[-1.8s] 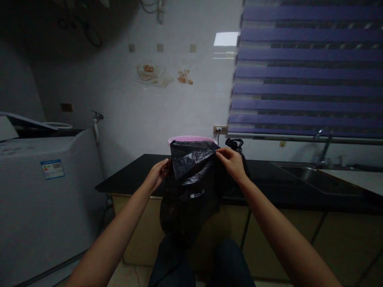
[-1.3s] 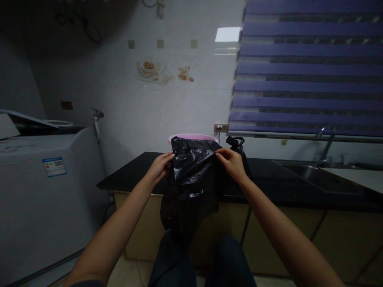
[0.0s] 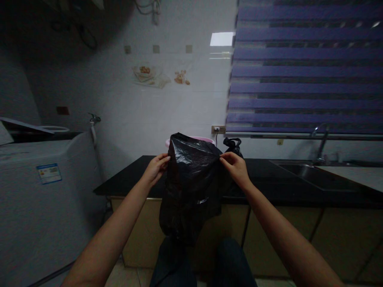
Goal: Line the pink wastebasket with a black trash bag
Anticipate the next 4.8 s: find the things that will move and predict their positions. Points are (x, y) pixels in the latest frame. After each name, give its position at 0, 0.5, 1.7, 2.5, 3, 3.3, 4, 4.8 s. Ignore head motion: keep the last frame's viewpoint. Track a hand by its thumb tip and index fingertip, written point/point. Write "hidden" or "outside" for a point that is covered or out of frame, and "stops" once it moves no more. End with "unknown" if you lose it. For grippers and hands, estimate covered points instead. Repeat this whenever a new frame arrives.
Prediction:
left hand: (172, 158)/(170, 156) (170, 159)/(169, 157) (169, 161)/(166, 157) (164, 158)/(165, 156) (162, 157)/(162, 153) (159, 153)/(159, 152) (164, 155)/(165, 154) (168, 160)/(169, 156)
right hand: (220, 157)/(219, 157) (221, 160)/(218, 158) (226, 159)/(224, 162) (225, 160)/(226, 162) (226, 158)/(222, 155) (226, 156)/(223, 157) (225, 152)/(224, 152) (223, 153)/(222, 152)

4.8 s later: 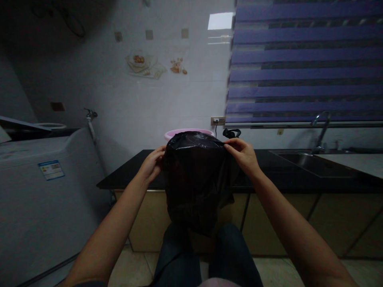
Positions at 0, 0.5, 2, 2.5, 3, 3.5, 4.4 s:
left hand: (169, 153)/(169, 149) (167, 148)/(169, 146) (166, 149)/(163, 143) (164, 148)/(162, 143) (165, 147)/(163, 142) (166, 150)/(166, 144) (167, 152)/(167, 142)

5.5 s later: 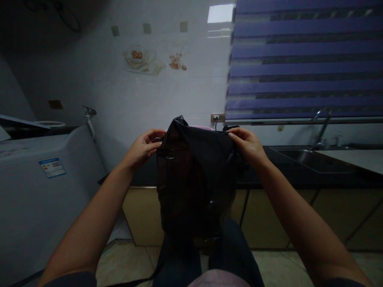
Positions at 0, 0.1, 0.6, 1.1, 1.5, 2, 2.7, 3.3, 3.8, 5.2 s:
left hand: (165, 145)/(165, 134) (166, 144)/(165, 134) (165, 145)/(164, 133) (165, 143)/(164, 132) (165, 143)/(166, 135) (166, 146)/(166, 143) (169, 147)/(173, 145) (167, 144)/(169, 141) stops

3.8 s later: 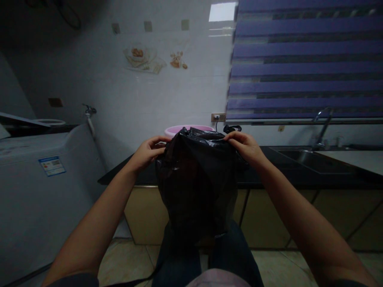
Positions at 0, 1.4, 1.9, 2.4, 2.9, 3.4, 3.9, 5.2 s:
black trash bag: (197, 184) (196, 183) (196, 183) (198, 174) (204, 173) (206, 173) (203, 173) (194, 136)
left hand: (170, 149)/(170, 142) (170, 147)/(170, 143) (169, 146)/(170, 143) (167, 147)/(169, 145) (172, 154)/(173, 148) (169, 149)/(172, 150) (166, 144)/(168, 143) (155, 107)/(161, 106)
right hand: (227, 140)/(224, 141) (223, 139)/(223, 136) (225, 139)/(224, 138) (226, 141)/(225, 134) (231, 138)/(227, 129) (232, 136)/(226, 127) (232, 135)/(230, 133) (236, 103)/(231, 104)

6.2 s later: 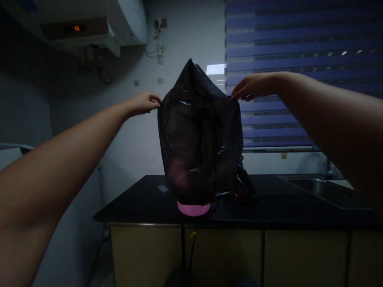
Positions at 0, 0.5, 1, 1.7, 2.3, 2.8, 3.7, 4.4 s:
black trash bag: (199, 139) (199, 136) (196, 123) (193, 120) (191, 114) (192, 114) (193, 119) (192, 126)
left hand: (160, 107)/(163, 108) (162, 103)/(165, 103) (162, 92)/(164, 92) (162, 93)/(165, 94) (162, 90)/(164, 91) (167, 98)/(170, 100) (176, 106)/(175, 108) (172, 118)/(175, 118)
right hand: (231, 99)/(230, 101) (230, 91)/(230, 95) (227, 82)/(227, 86) (224, 83)/(223, 83) (219, 82)/(218, 82) (215, 89)/(213, 91) (212, 100)/(209, 102) (208, 112)/(207, 113)

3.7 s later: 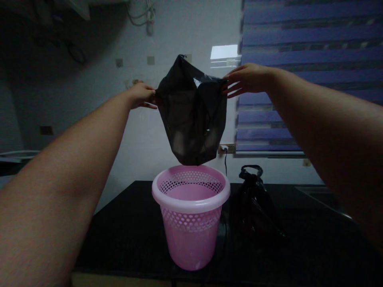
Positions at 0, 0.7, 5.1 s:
black trash bag: (191, 114) (190, 125) (189, 168)
left hand: (164, 92)/(163, 95) (160, 112)/(164, 112) (173, 170)/(170, 165)
right hand: (226, 80)/(222, 83) (216, 103)/(215, 105) (211, 170)/(210, 162)

